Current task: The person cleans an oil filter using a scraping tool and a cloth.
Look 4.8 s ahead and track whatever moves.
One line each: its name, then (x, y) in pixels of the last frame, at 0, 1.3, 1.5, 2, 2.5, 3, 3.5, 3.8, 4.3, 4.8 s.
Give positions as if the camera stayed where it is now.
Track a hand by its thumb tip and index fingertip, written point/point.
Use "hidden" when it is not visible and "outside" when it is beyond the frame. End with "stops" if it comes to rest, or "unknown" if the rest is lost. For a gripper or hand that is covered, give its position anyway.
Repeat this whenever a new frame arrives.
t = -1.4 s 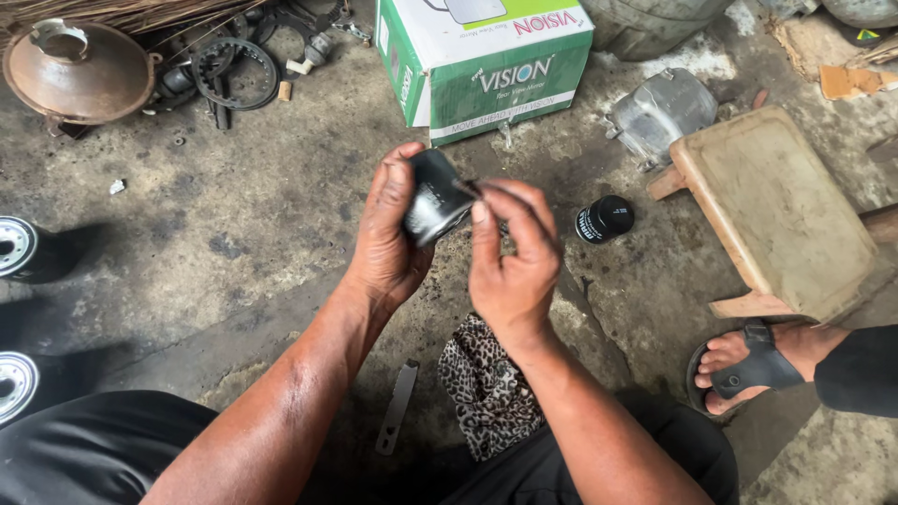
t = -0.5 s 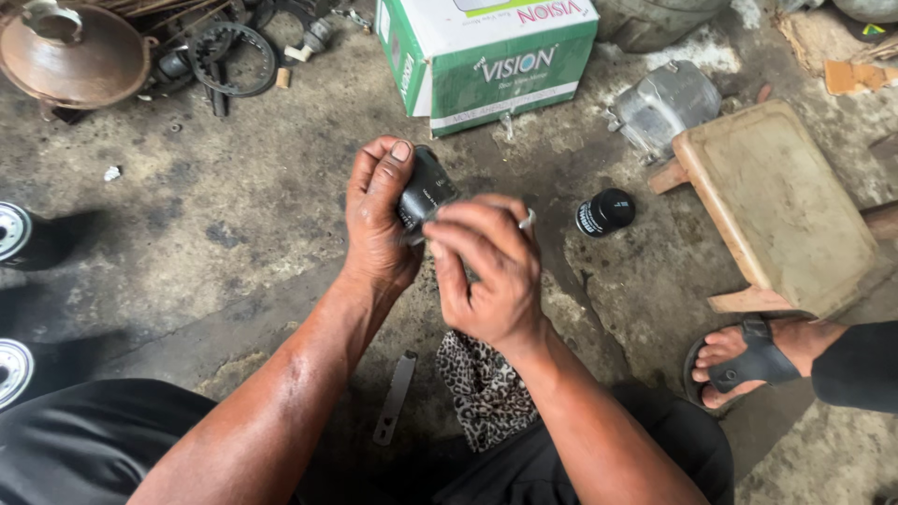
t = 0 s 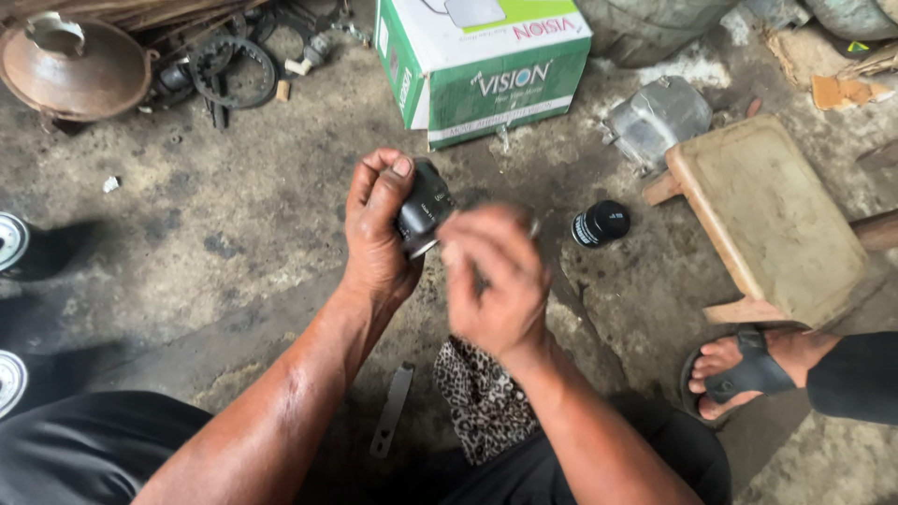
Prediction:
black Mahle oil filter: (422, 205) (418, 205) (415, 197) (418, 202) (422, 202) (431, 198) (431, 205) (428, 207) (402, 198) (400, 201)
small dark piece of sandpaper: (442, 230) (454, 204) (426, 228) (451, 206) (473, 200) (442, 224) (466, 195) (463, 203) (448, 187) (427, 200)
left hand: (402, 166)/(400, 159) (384, 165)/(394, 163) (381, 157)/(391, 156) (382, 159)/(406, 158) (385, 157)/(402, 149) (406, 157)/(424, 162) (427, 171)/(426, 160) (421, 178)/(415, 167) (393, 166)/(384, 159) (399, 164)/(391, 154)
right hand: (457, 244)/(454, 233) (452, 220)/(450, 203) (446, 240)/(446, 224) (448, 234)/(449, 219) (476, 220)/(480, 208) (450, 230)/(452, 222) (465, 215)/(469, 205) (468, 221)/(469, 214) (447, 200)/(449, 193) (440, 211)/(435, 208)

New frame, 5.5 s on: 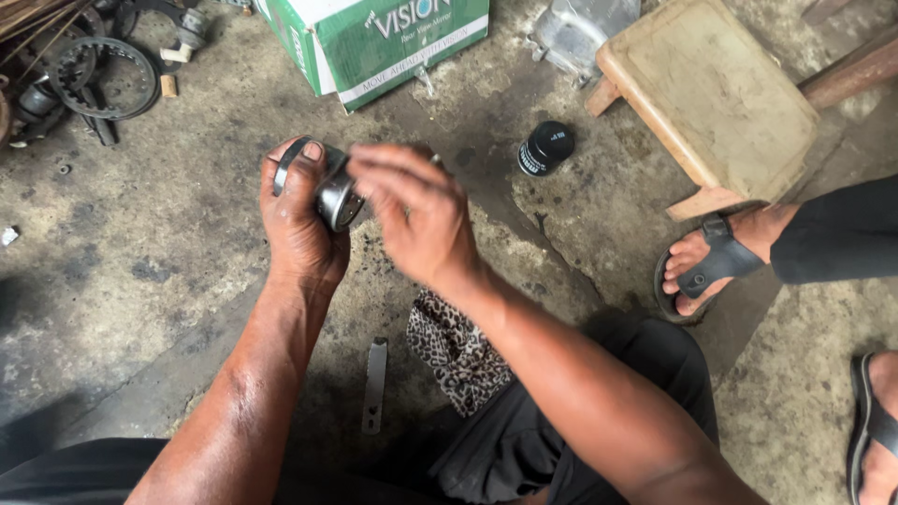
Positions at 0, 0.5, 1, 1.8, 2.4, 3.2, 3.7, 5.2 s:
small dark piece of sandpaper: (348, 166) (353, 165) (399, 132) (353, 182) (366, 168) (354, 167) (365, 162) (384, 157)
left hand: (311, 156)/(302, 148) (304, 155)/(295, 149) (314, 152)/(300, 133) (308, 147)/(295, 132) (310, 152)/(298, 130) (286, 152)/(293, 120) (319, 149)/(306, 128) (324, 155)/(315, 128)
right hand: (363, 186)/(353, 176) (362, 184)/(356, 181) (404, 156)/(402, 147) (366, 206)/(364, 191) (376, 186)/(367, 181) (384, 185)/(387, 178) (374, 189)/(375, 177) (387, 175)/(386, 176)

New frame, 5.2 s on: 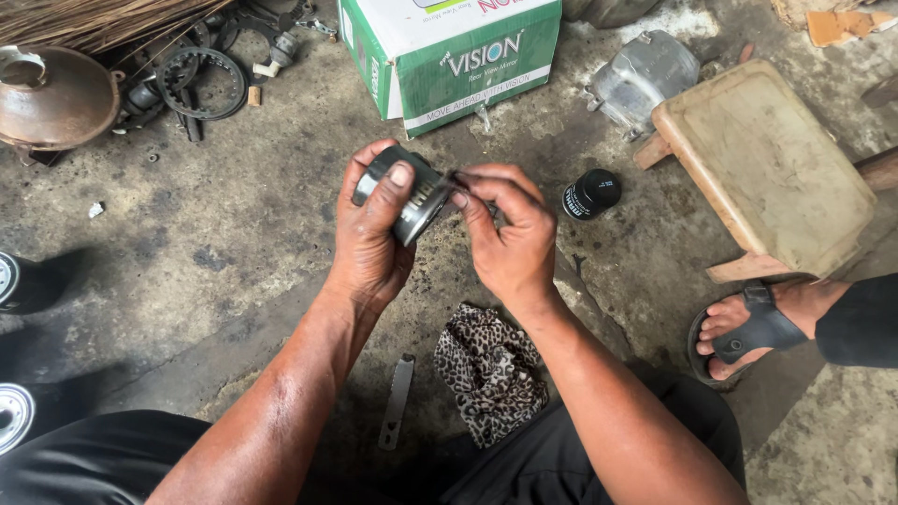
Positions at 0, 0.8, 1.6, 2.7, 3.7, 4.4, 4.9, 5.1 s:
black Mahle oil filter: (407, 194) (376, 182) (420, 237) (385, 206) (383, 208) (405, 219) (409, 220) (410, 228)
flat metal scraper blade: (397, 403) (379, 407) (492, 170) (463, 189) (497, 190) (467, 202) (473, 230) (468, 250)
small dark piece of sandpaper: (452, 182) (432, 255) (432, 255) (432, 255) (432, 255) (432, 255) hidden hidden
left hand: (400, 174)/(391, 148) (347, 150)/(352, 141) (414, 195)/(440, 183) (340, 148)/(415, 158) (345, 148)/(412, 160) (368, 165)/(426, 166) (373, 164)/(439, 168) (379, 167)/(445, 179)
right hand: (453, 199)/(451, 200) (407, 373)/(392, 377) (500, 174)/(483, 160) (459, 198)/(460, 196) (490, 198)/(491, 158) (460, 216)/(450, 206) (488, 228)/(502, 212) (477, 254)/(474, 242)

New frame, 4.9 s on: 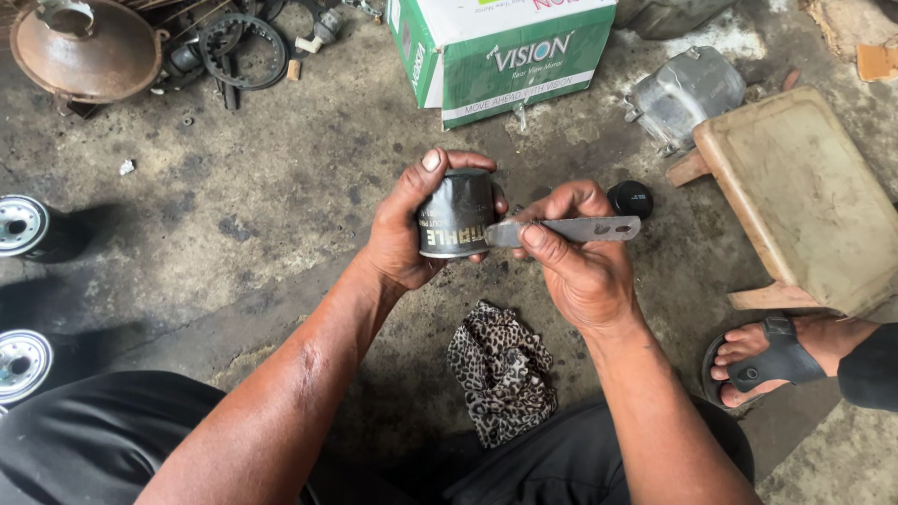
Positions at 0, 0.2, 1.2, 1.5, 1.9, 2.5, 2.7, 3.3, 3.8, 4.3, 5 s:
black Mahle oil filter: (456, 213) (456, 221) (464, 243) (465, 252) (465, 249) (461, 232) (432, 216) (428, 209) (423, 212) (437, 208) (446, 208)
flat metal scraper blade: (564, 230) (561, 246) (537, 271) (546, 280) (530, 284) (498, 255) (495, 234) (469, 235) (494, 232) stops
left hand: (430, 152)/(491, 164) (435, 156)/(496, 176) (467, 179)/(499, 202) (483, 190)/(503, 223) (492, 197)/(503, 218) (478, 181)/(486, 216) (449, 158)/(460, 189) (448, 152)/(454, 180) (441, 145)/(456, 180) (449, 150)/(461, 182) (469, 178)/(477, 179)
right hand: (536, 230)/(553, 216) (519, 255)/(518, 242) (484, 281)/(482, 266) (492, 292)/(486, 280) (472, 293)/(468, 280) (449, 267)/(442, 257) (446, 251)/(439, 238) (428, 242)/(426, 232) (442, 251)/(443, 238) (436, 237)/(436, 230) (448, 233)/(445, 222)

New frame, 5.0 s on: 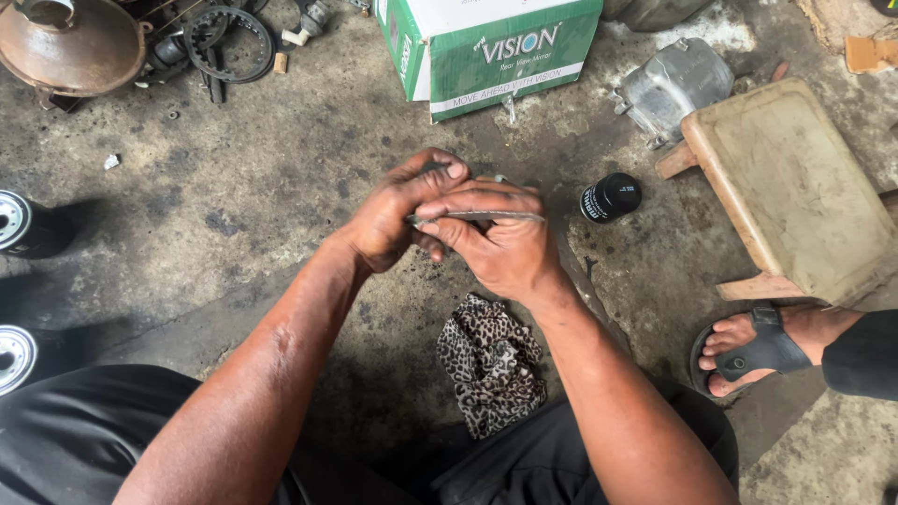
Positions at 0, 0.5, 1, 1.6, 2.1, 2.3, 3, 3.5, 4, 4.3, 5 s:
flat metal scraper blade: (477, 216) (474, 220) (470, 221) (512, 200) (501, 208) (493, 219) (491, 232) (493, 229) (505, 215) (490, 222) (485, 227)
left hand: (453, 168)/(463, 170) (451, 155)/(466, 163) (448, 146)/(472, 158) (413, 132)/(457, 160) (405, 131)/(461, 167) (409, 132)/(466, 173) (426, 139)/(469, 176) (432, 143)/(465, 167) (417, 145)/(461, 150) (425, 147)/(456, 176) (426, 147)/(459, 184)
right hand: (433, 224)/(429, 212) (421, 217)/(422, 215) (419, 226)/(419, 217) (465, 211)/(461, 203) (469, 216)/(456, 201) (460, 230)/(451, 212) (450, 237)/(445, 223) (448, 231)/(445, 219) (469, 223)/(462, 208) (453, 227)/(448, 215) (442, 236)/(437, 223)

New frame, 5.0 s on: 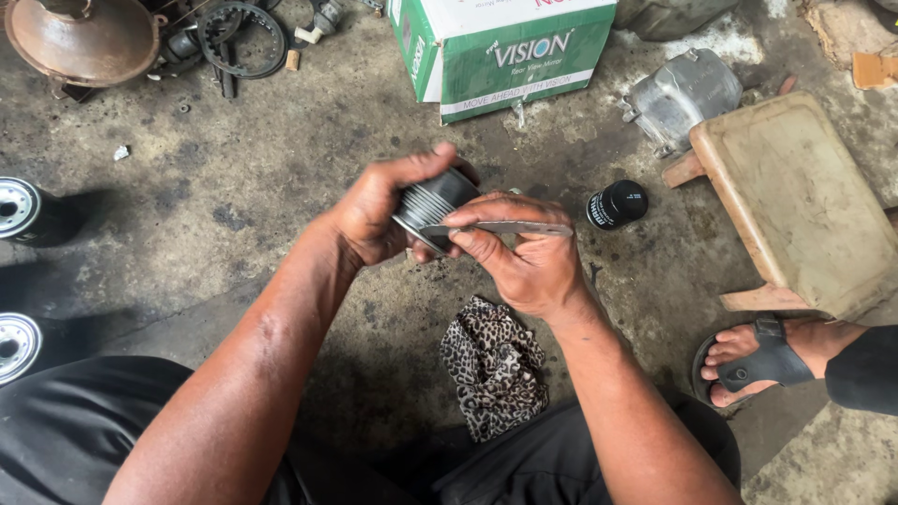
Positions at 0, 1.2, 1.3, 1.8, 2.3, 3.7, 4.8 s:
black Mahle oil filter: (435, 209) (449, 201) (449, 205) (445, 207) (448, 207) (449, 231) (401, 172)
left hand: (440, 146)/(471, 185) (448, 165)/(479, 170) (450, 167)/(477, 175) (456, 167)/(477, 174) (458, 167)/(481, 173) (472, 186)/(484, 194) (349, 91)/(446, 132)
right hand: (455, 235)/(450, 222) (468, 230)/(463, 215) (462, 225)/(460, 212) (467, 233)/(461, 218) (466, 231)/(464, 216) (456, 230)/(455, 217) (467, 338)/(484, 316)

